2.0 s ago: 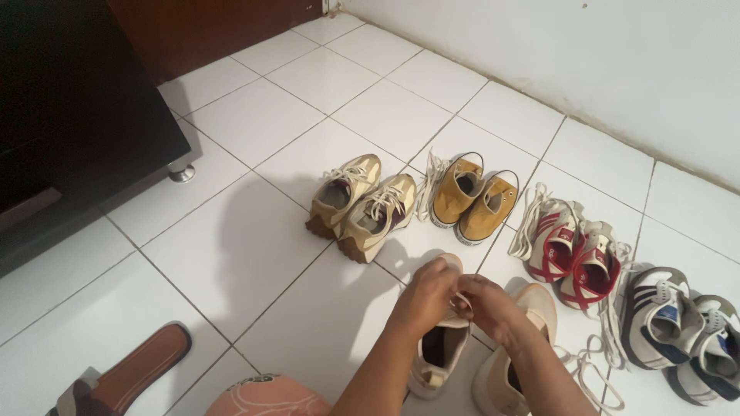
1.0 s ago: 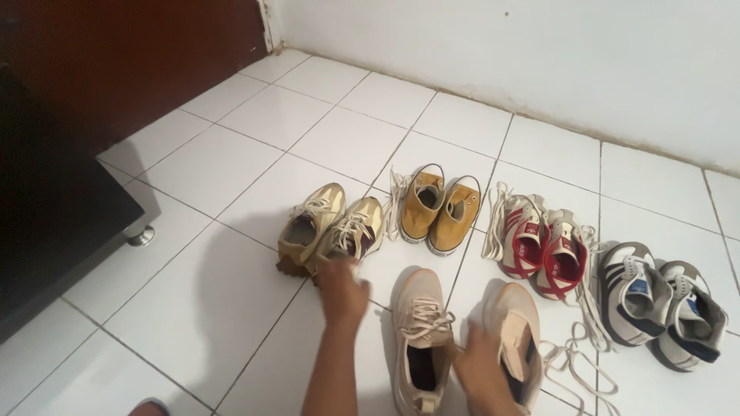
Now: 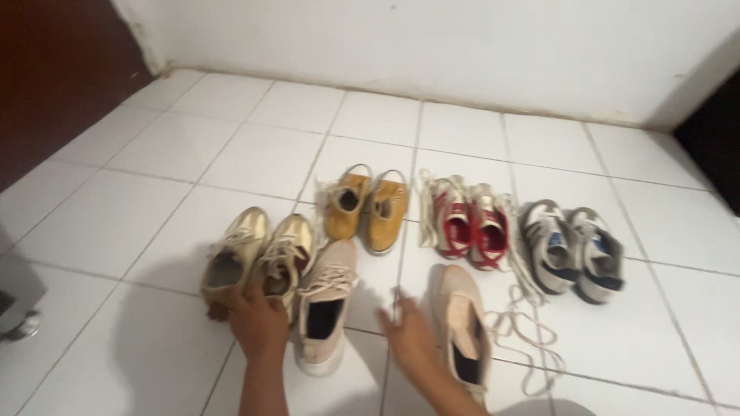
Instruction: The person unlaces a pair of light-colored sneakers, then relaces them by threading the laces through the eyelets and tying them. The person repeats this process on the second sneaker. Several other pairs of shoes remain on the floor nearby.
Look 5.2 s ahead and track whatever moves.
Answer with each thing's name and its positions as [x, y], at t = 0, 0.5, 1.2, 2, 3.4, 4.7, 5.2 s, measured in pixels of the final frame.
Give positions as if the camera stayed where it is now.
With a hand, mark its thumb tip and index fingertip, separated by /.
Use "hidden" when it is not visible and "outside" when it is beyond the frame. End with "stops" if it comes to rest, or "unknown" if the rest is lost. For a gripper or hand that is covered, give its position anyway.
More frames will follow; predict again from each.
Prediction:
pale pink unlaced sneaker: [462, 329] [453, 331] [422, 329] [436, 362] stops
pale pink shoelace: [526, 337] [526, 337] [520, 337] outside outside [698, 289] [566, 283]
left hand: [279, 297]/[261, 279] [458, 376]/[453, 354] [443, 375]/[423, 355] [480, 260]/[483, 282] outside [442, 357]/[436, 370] [402, 336]/[405, 365]
right hand: [383, 314]/[398, 295] [469, 365]/[471, 369] [477, 373]/[477, 359] outside unknown

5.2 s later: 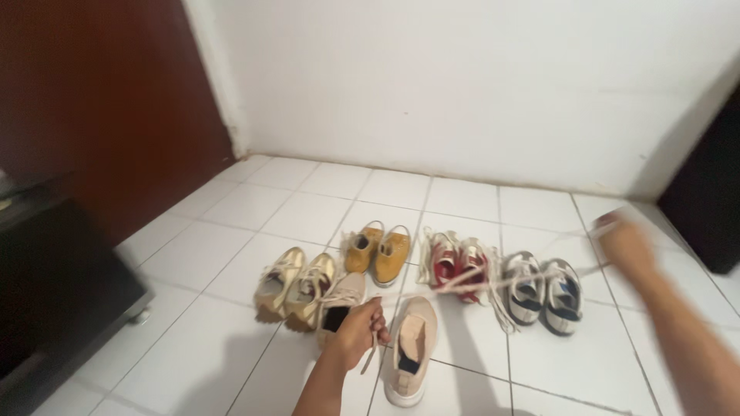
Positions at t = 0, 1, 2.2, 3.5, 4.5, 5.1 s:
pale pink unlaced sneaker: [410, 349] [410, 349] [411, 335] [412, 358] [409, 272] [511, 307]
pale pink shoelace: [486, 281] [491, 297] [446, 318] [432, 340] [446, 261] [580, 268]
left hand: [377, 302]/[376, 319] [465, 301]/[457, 285] [413, 351]/[410, 325] [402, 339]/[397, 333] [395, 275]/[395, 265] [426, 316]/[413, 298]
right hand: [599, 230]/[594, 224] [495, 308]/[479, 312] [453, 326]/[448, 326] [405, 324]/[402, 314] [453, 263]/[452, 255] [534, 279]/[537, 256]

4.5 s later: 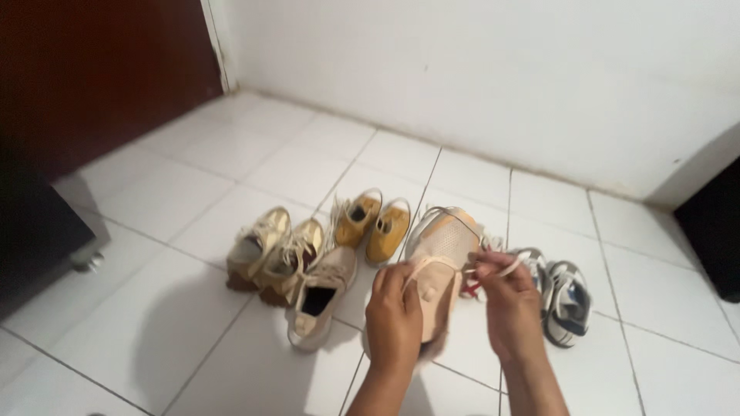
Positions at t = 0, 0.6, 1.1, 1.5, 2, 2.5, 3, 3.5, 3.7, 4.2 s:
pale pink unlaced sneaker: [430, 283] outside hidden outside outside outside outside outside outside outside
pale pink shoelace: [472, 268] outside outside outside outside outside outside outside outside [635, 360]
left hand: [410, 283]/[410, 269] [459, 361]/[438, 327] [471, 414]/[584, 380] [465, 384]/[483, 349] [445, 370]/[476, 367] outside/[508, 398] outside outside outside [530, 366]/[546, 388]
right hand: [481, 272]/[480, 261] [696, 390]/[727, 363] outside [637, 376]/[615, 365] [630, 407]/[567, 369] outside/[548, 399] outside outside outside [576, 380]/[564, 345]

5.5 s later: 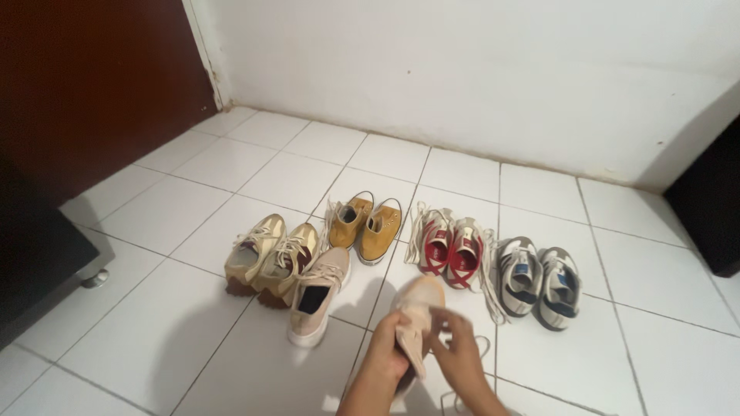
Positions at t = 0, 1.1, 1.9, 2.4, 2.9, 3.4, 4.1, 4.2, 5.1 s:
pale pink unlaced sneaker: [414, 329] [394, 345] [393, 367] [392, 367] [397, 363] [390, 368] [395, 368] [397, 366] [391, 339]
pale pink shoelace: [476, 352] [456, 361] [466, 369] [465, 370] [467, 371] [464, 374] [466, 373] [464, 374] [409, 357]
left hand: [406, 318]/[417, 311] [389, 338]/[385, 326] [385, 337]/[386, 329] [388, 335]/[389, 331] [393, 327]/[397, 328] [390, 329]/[393, 330] [395, 328]/[393, 331] [394, 328]/[392, 331] [378, 312]/[376, 314]
right hand: [427, 334]/[435, 309] [390, 371]/[382, 355] [394, 330]/[398, 326] [398, 334]/[399, 326] [407, 341]/[408, 329] [398, 336]/[406, 326] [400, 338]/[403, 330] [400, 341]/[402, 331] [406, 332]/[406, 338]

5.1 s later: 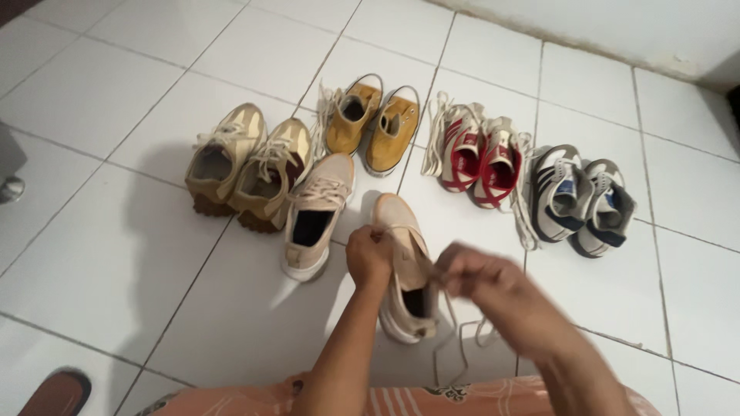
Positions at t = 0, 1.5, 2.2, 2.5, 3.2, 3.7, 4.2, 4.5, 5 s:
pale pink unlaced sneaker: [404, 268] [435, 316] [386, 278] [389, 279] [400, 288] stops
pale pink shoelace: [453, 324] [430, 266] [435, 233] [448, 235] [423, 233] [418, 234] [438, 237] [443, 238] [424, 241]
left hand: [386, 233]/[382, 234] [330, 117]/[329, 162] [381, 254]/[378, 251] [383, 251]/[379, 245] [387, 250]/[386, 251] [391, 252]/[387, 251] [388, 250]/[388, 249] [390, 251]/[388, 252] [393, 255]/[386, 252]
right hand: [449, 288]/[447, 296] [685, 99]/[666, 98] [423, 219]/[419, 215] [396, 235]/[395, 233] [391, 241]/[389, 239] [396, 237]/[394, 234] [390, 252]/[395, 239] [390, 246]/[399, 246] [411, 287]/[420, 269]

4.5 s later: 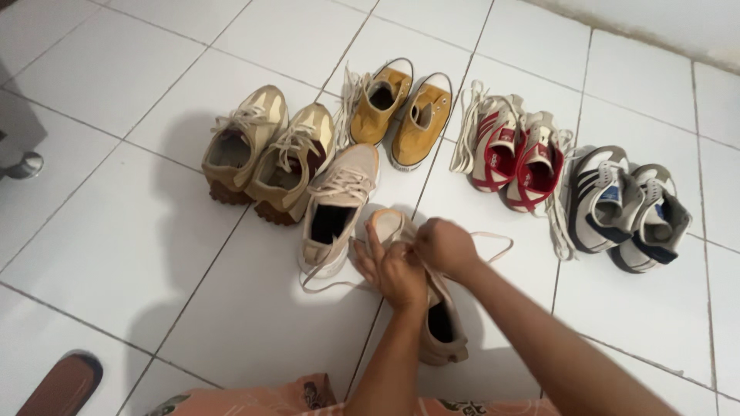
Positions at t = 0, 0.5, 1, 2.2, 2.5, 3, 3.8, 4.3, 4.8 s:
pale pink unlaced sneaker: [423, 289] [419, 288] [422, 291] [406, 279] [404, 283] [404, 285] [401, 287] [416, 277] [421, 271]
pale pink shoelace: [472, 239] [452, 241] [452, 241] [461, 232] [454, 232] [447, 237] [454, 240] [476, 253] outside
left hand: [415, 249]/[412, 251] [418, 253]/[410, 250] [429, 260]/[423, 255] [420, 265]/[417, 258] [419, 263]/[418, 258] [417, 265]/[416, 264] [412, 269]/[412, 269] [454, 309]/[457, 307] outside
right hand: [415, 244]/[424, 244] [436, 290]/[446, 271] [449, 288]/[447, 292] [427, 252]/[427, 247] [424, 254]/[426, 253] [422, 264]/[423, 266] [407, 315]/[419, 297] [436, 291]/[436, 288] [449, 277]/[449, 276]

